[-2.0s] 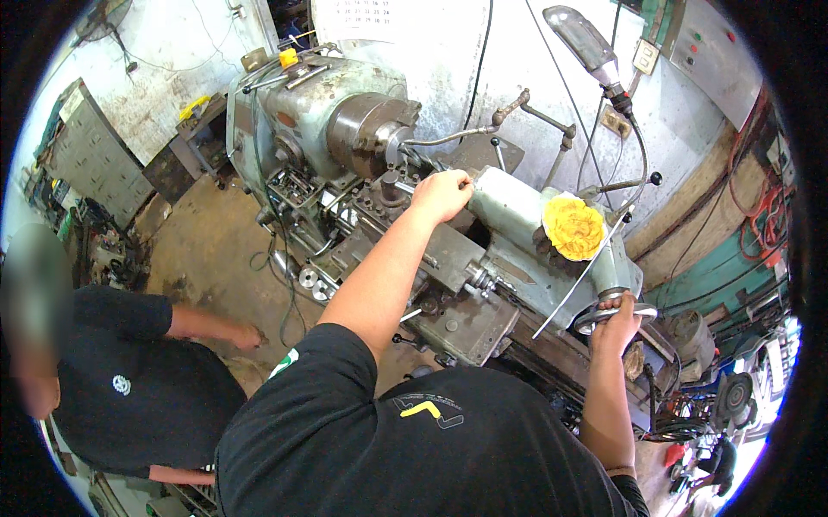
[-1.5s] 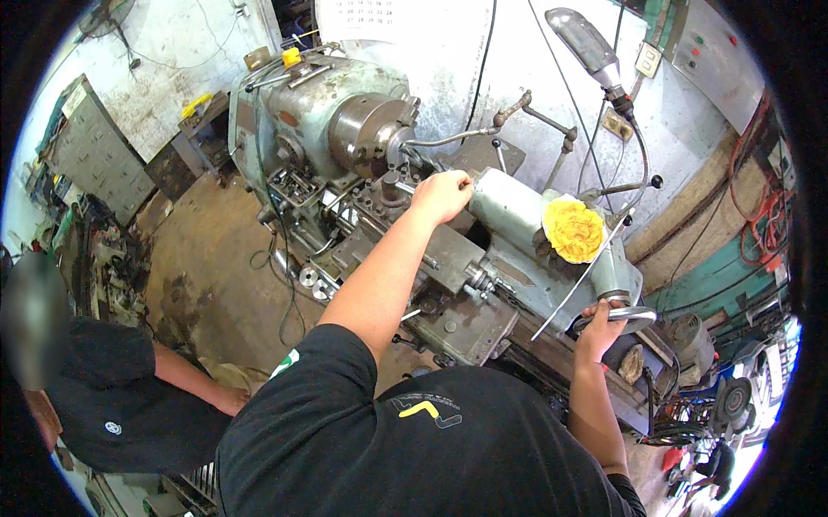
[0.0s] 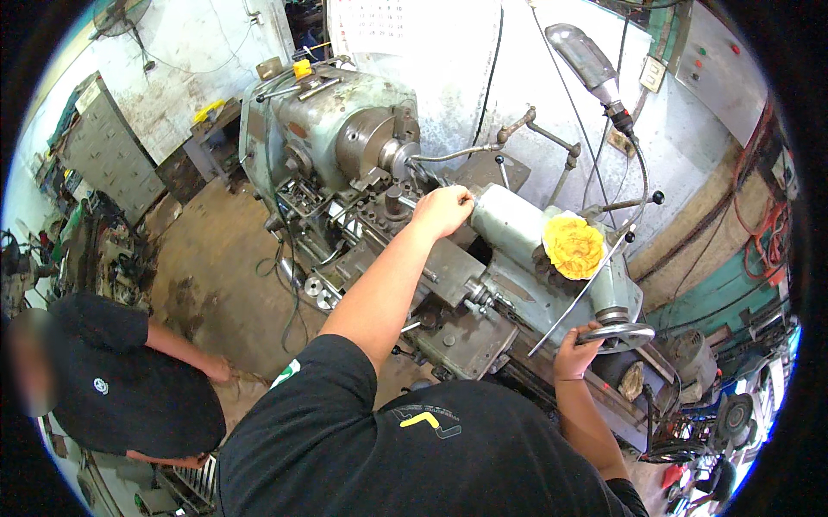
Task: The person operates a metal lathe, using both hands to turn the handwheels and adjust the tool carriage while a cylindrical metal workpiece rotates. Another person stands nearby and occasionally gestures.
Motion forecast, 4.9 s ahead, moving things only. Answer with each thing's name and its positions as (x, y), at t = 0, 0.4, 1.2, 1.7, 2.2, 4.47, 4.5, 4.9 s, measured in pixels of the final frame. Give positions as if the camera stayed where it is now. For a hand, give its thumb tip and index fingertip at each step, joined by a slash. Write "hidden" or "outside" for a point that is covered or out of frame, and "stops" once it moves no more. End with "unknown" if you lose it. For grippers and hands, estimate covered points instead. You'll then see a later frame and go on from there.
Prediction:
left hand: (471, 203)/(467, 200) (471, 202)/(466, 199) (472, 202)/(468, 197) (474, 202)/(469, 197) (475, 201)/(471, 197) (629, 342)/(630, 331) (629, 343)/(631, 332) (618, 345)/(625, 328)
right hand: (573, 331)/(589, 321) (571, 331)/(588, 321) (569, 334)/(581, 325) (571, 333)/(581, 326) (574, 336)/(585, 328) (657, 315)/(637, 325) (656, 314)/(638, 325) (639, 315)/(627, 320)

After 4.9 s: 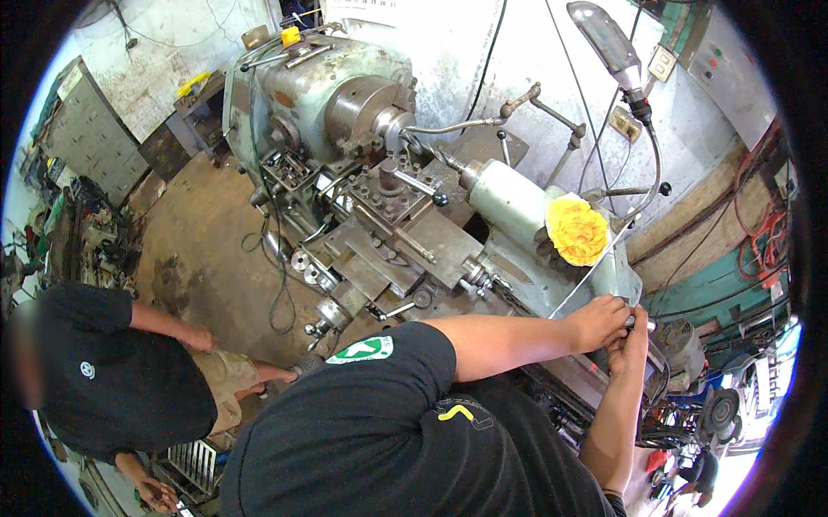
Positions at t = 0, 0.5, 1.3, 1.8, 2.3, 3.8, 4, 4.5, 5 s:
chrome tailstock handwheel: (622, 326) (613, 325) (612, 325) (613, 323) (611, 323) (602, 316) (599, 315) (592, 313) (602, 320)
left hand: (617, 334)/(625, 317) (575, 268)/(570, 250) (472, 203)/(455, 197) (472, 198)/(454, 194) (473, 187)/(459, 183) (458, 202)/(444, 195) (454, 201)/(438, 195) (447, 193)/(433, 184) (449, 188)/(438, 182)
right hand: (639, 305)/(626, 309) (632, 303)/(624, 302) (614, 304)/(619, 304) (593, 306)/(609, 304) (590, 306)/(606, 304) (560, 319)/(576, 310) (556, 327)/(569, 316) (557, 326)/(557, 313) (631, 343)/(623, 332)

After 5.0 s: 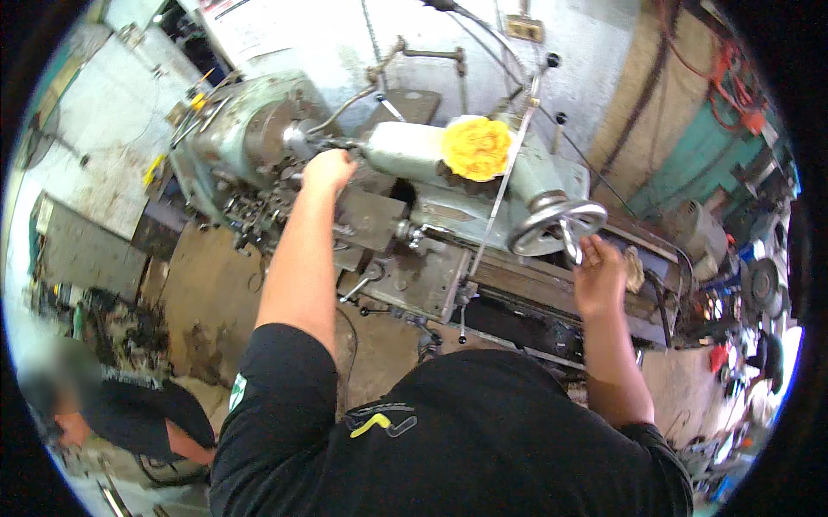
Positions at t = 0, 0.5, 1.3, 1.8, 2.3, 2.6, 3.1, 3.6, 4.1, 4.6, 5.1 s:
left hand: (354, 167)/(346, 165) (357, 164)/(351, 163) (357, 163)/(350, 161) (356, 162)/(350, 161) (355, 161)/(351, 161) (355, 160)/(350, 160) (355, 161)/(351, 161) (349, 154)/(348, 154) (383, 211)/(375, 191) (476, 479)/(495, 439) (461, 441)/(483, 429)
right hand: (600, 240)/(590, 232) (602, 193)/(594, 190) (571, 196)/(570, 198) (548, 204)/(558, 197) (534, 212)/(551, 202) (534, 212)/(551, 201) (525, 222)/(542, 206) (514, 230)/(532, 213) (508, 232)/(526, 213) (498, 237)/(516, 219) (492, 241)/(506, 226)

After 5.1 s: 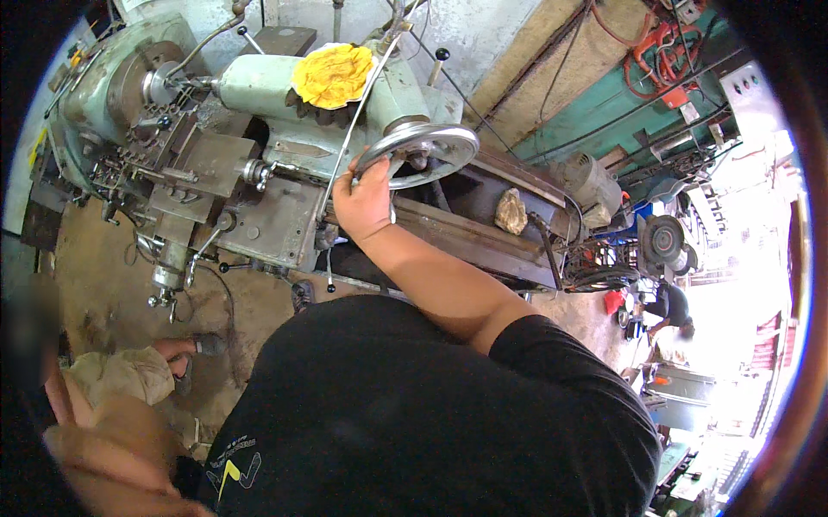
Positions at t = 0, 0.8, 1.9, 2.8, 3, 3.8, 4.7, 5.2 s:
chrome tailstock handwheel: (415, 155) (424, 160) (426, 157) (425, 158) (426, 159) (451, 176) (457, 174) (454, 168)
bent metal coolant pipe: (202, 44) (202, 44) (202, 44) (202, 44) (202, 44) (221, 52) (215, 51) (203, 48)
left hand: (278, 431)/(292, 420) (262, 382)/(259, 381) (266, 370)/(263, 370) (246, 331)/(246, 334) (190, 214)/(195, 216) (213, 52)/(227, 51) (218, 55)/(220, 50) (295, 27)/(299, 20)
right hand: (347, 176)/(363, 159) (360, 182)/(374, 171) (374, 188)/(382, 175) (407, 185)/(419, 168) (451, 133)/(442, 147) (470, 143)/(465, 146) (463, 149)/(469, 147) (431, 153)/(464, 145)

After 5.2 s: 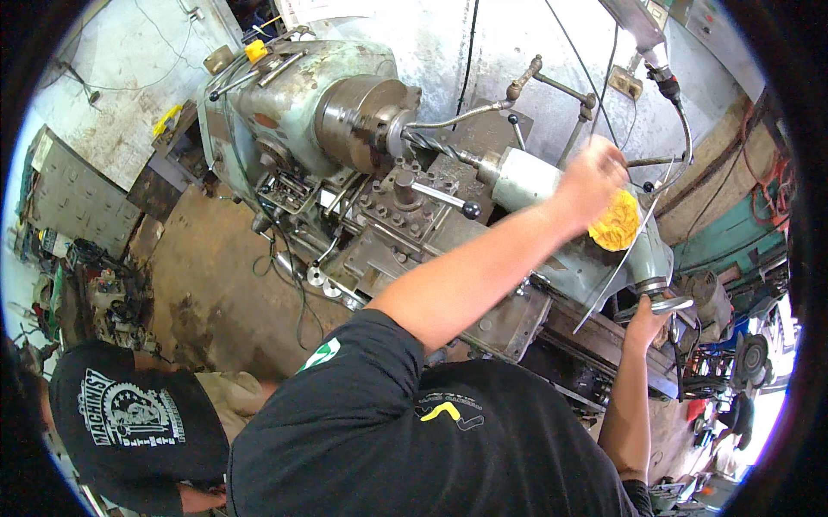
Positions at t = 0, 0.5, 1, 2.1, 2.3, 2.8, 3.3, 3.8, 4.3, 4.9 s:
left hand: (613, 174)/(612, 164) (706, 327)/(697, 300) (684, 308)/(673, 301) (676, 310)/(664, 301) (674, 311)/(668, 298) (665, 316)/(661, 300) (652, 319)/(648, 303) (632, 323)/(631, 307) (624, 325)/(625, 310) (585, 287)/(588, 276)
right hand: (647, 293)/(665, 289) (627, 302)/(623, 281) (622, 313)/(618, 283) (691, 285)/(678, 295) (690, 285)/(678, 293) (697, 283)/(683, 282) (686, 287)/(683, 287) (685, 283)/(681, 288) (678, 283)/(673, 289) (668, 290)/(669, 294)

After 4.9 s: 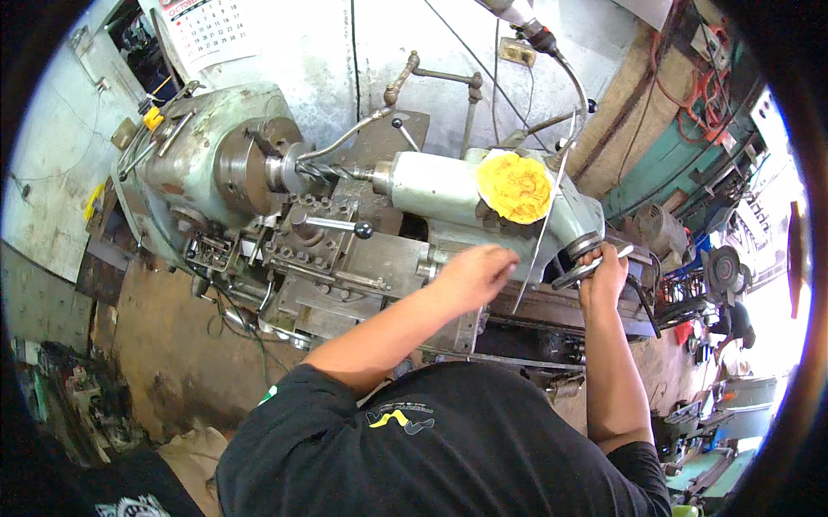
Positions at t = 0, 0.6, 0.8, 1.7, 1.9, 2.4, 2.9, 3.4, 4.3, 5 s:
left hand: (508, 269)/(510, 256) (409, 204)/(398, 201) (412, 207)/(398, 203) (407, 202)/(392, 198) (412, 206)/(398, 204) (414, 203)/(400, 203) (413, 201)/(400, 202) (411, 201)/(398, 202) (622, 258)/(610, 241) (608, 256)/(589, 245)
right hand: (604, 242)/(606, 246) (591, 253)/(601, 252) (591, 253)/(601, 253) (574, 254)/(590, 248) (572, 264)/(590, 256) (572, 262)/(590, 253) (560, 272)/(583, 260) (550, 280)/(566, 265) (521, 285)/(529, 258) (529, 293)/(526, 266)

